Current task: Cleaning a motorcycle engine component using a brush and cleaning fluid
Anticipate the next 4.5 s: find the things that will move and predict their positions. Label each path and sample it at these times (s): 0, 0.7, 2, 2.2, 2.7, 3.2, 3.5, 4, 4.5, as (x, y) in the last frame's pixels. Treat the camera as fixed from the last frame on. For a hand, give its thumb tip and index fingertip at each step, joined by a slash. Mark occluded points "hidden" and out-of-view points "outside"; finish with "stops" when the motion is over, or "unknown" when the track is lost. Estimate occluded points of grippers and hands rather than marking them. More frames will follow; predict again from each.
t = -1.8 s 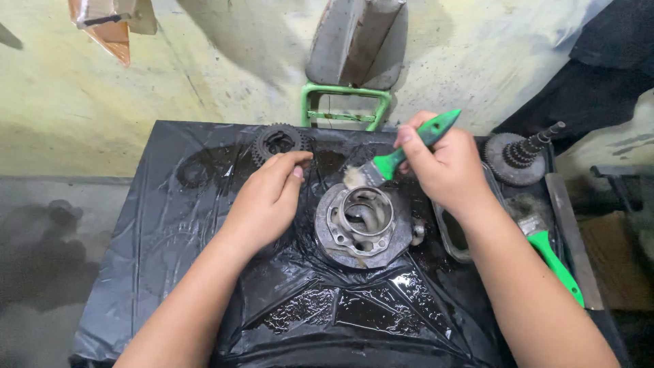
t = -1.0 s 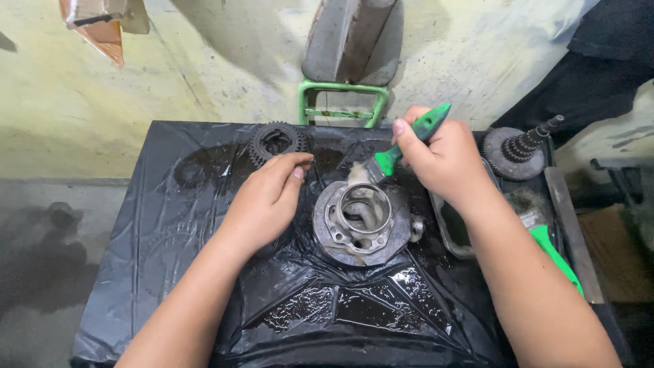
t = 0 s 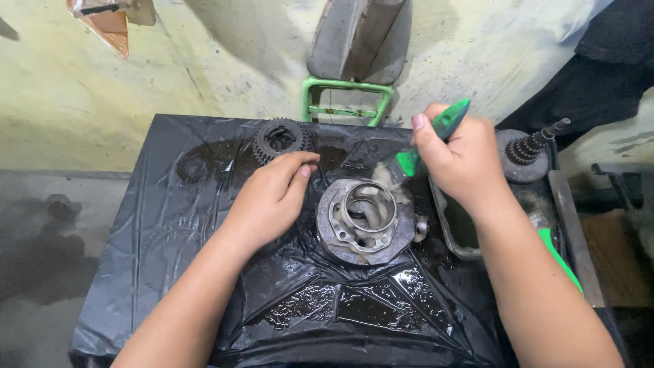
green-handled paintbrush: (419, 152) (385, 153) (352, 220) (371, 232) (378, 237) (377, 220) (410, 222) (357, 241) (354, 245)
right hand: (419, 117)/(418, 142) (400, 133)/(395, 136) (345, 213)/(356, 222) (358, 211)/(377, 229) (364, 223)/(386, 238) (373, 215)/(380, 220) (393, 206)/(414, 216) (348, 247)/(358, 244) (345, 258)/(353, 255)

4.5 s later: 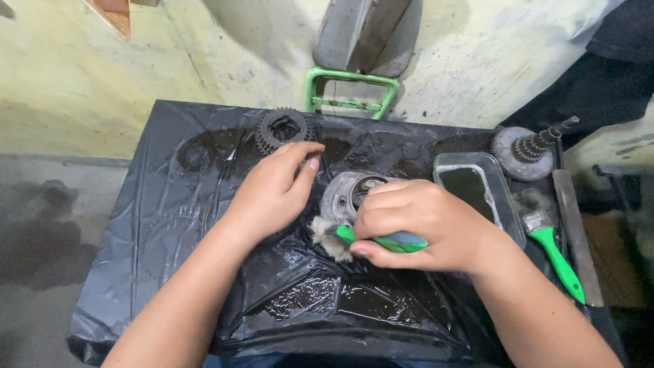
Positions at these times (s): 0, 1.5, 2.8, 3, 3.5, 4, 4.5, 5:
green-handled paintbrush: (361, 238) (364, 221) (439, 179) (430, 158) (434, 156) (435, 168) (428, 189) (432, 190)
right hand: (352, 251)/(360, 248) (357, 207)/(368, 226) (430, 150)/(459, 171) (428, 129)/(441, 156) (432, 124)/(445, 156) (428, 132)/(443, 163) (414, 156)/(437, 183) (416, 156)/(450, 180)

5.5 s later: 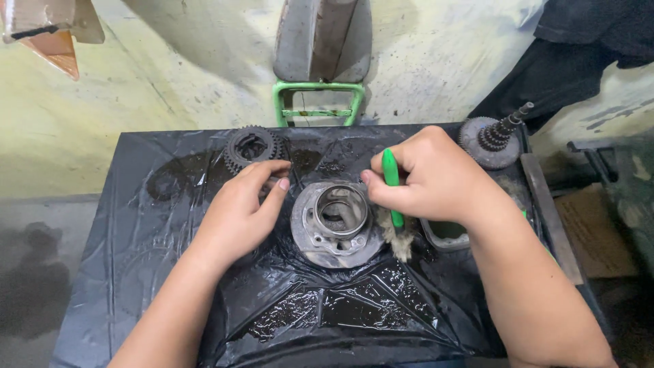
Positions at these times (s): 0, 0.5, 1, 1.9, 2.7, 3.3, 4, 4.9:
green-handled paintbrush: (395, 204) (392, 189) (388, 191) (364, 157) (385, 159) (385, 152) (412, 141) (417, 134)
left hand: (282, 184)/(288, 167) (282, 183)/(289, 167) (282, 184)/(289, 169) (270, 178)/(276, 152) (266, 174)/(268, 146) (270, 174)/(272, 151) (275, 177)/(275, 152) (275, 176)/(276, 154)
right hand: (370, 179)/(404, 195) (370, 159)/(404, 180) (370, 163)/(398, 188) (369, 131)/(363, 154) (369, 130)/(397, 153) (383, 116)/(384, 149) (418, 96)/(407, 132) (422, 78)/(415, 120)

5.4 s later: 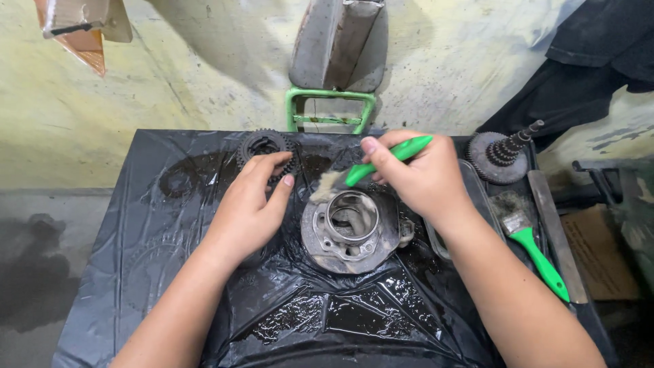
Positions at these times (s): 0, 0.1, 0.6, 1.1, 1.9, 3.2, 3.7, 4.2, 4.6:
green-handled paintbrush: (371, 168) (366, 169) (349, 177) (331, 237) (400, 184) (395, 189) (401, 179) (396, 173) (400, 177)
left hand: (287, 178)/(289, 156) (286, 178)/(288, 155) (284, 177)/(288, 154) (283, 176)/(287, 154) (289, 181)/(291, 157) (293, 182)/(295, 160) (296, 185)/(298, 164) stops
right hand: (371, 144)/(369, 161) (364, 147)/(362, 165) (345, 156)/(347, 175) (310, 243)/(330, 248) (389, 149)/(412, 182) (381, 156)/(406, 185) (395, 143)/(415, 179) (388, 145)/(405, 175) (396, 139)/(407, 183)

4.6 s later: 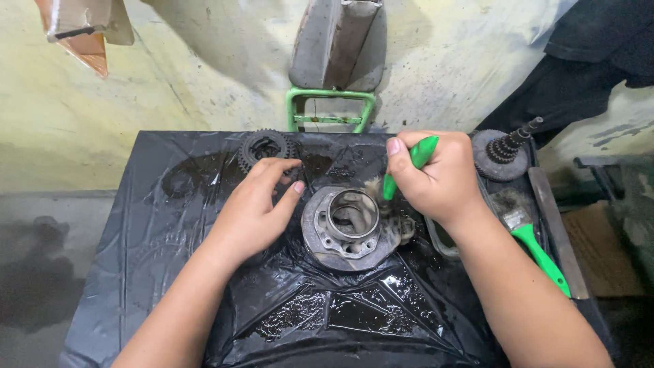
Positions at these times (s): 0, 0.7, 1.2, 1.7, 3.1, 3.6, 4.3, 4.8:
green-handled paintbrush: (399, 175) (436, 164) (414, 178) (431, 164) (414, 172) (413, 150) (404, 159) (423, 153)
right hand: (395, 138)/(406, 181) (462, 106)/(431, 152) (423, 129)/(408, 170) (438, 132)/(424, 163) (455, 117)/(407, 158) (437, 88)/(413, 132) (421, 100)/(401, 139) (448, 97)/(423, 134)

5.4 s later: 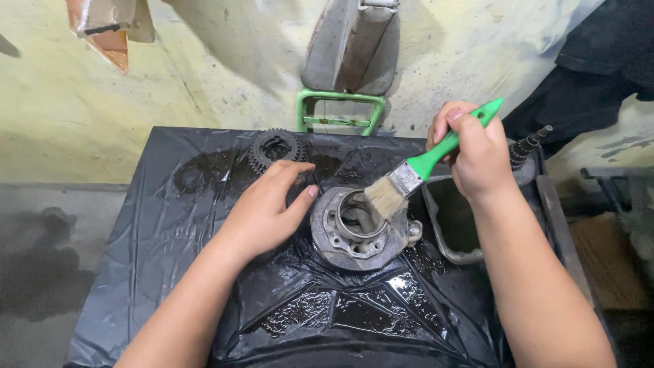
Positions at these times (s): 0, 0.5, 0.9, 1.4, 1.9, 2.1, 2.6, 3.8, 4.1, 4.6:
green-handled paintbrush: (432, 157) (421, 166) (440, 155) (419, 158) (415, 159) (431, 150) (412, 160) (425, 154) (418, 161) (399, 197)
right hand: (447, 112)/(435, 140) (433, 116)/(420, 142) (459, 103)/(440, 140) (436, 102)/(422, 141) (431, 104)/(416, 142) (448, 97)/(434, 131) (425, 106)/(416, 140) (442, 100)/(430, 138) (438, 104)/(425, 143) (393, 161)/(405, 198)

